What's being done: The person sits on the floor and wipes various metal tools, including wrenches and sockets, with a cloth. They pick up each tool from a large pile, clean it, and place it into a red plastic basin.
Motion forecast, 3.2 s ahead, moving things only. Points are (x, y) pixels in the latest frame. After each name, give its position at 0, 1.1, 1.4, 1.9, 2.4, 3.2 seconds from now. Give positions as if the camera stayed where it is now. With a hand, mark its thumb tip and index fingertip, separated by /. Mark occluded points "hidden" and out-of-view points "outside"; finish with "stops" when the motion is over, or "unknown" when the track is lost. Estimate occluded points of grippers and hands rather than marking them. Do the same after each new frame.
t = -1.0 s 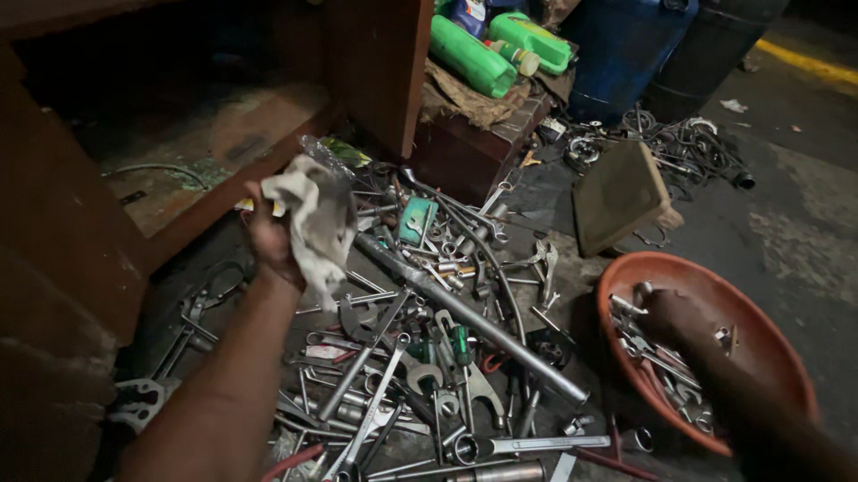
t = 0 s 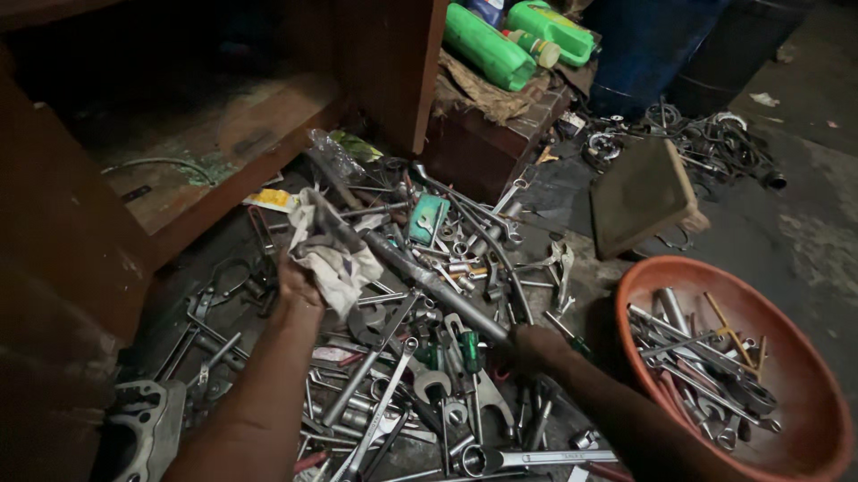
dirty white cloth: (332, 260) (417, 271) (397, 272) (313, 257) (236, 270) (265, 210)
long steel bar handle: (432, 285) (422, 282) (392, 278) (384, 310) (403, 323) (414, 316)
left hand: (313, 230)/(338, 220) (434, 252)/(438, 255) (398, 238)/(402, 242) (295, 217)/(305, 221) (211, 231)/(226, 233) (266, 183)/(279, 183)
right hand: (504, 379)/(512, 360) (448, 337)/(458, 319) (429, 334)/(440, 314) (457, 377)/(449, 351) (515, 364)/(498, 341) (476, 383)/(475, 360)

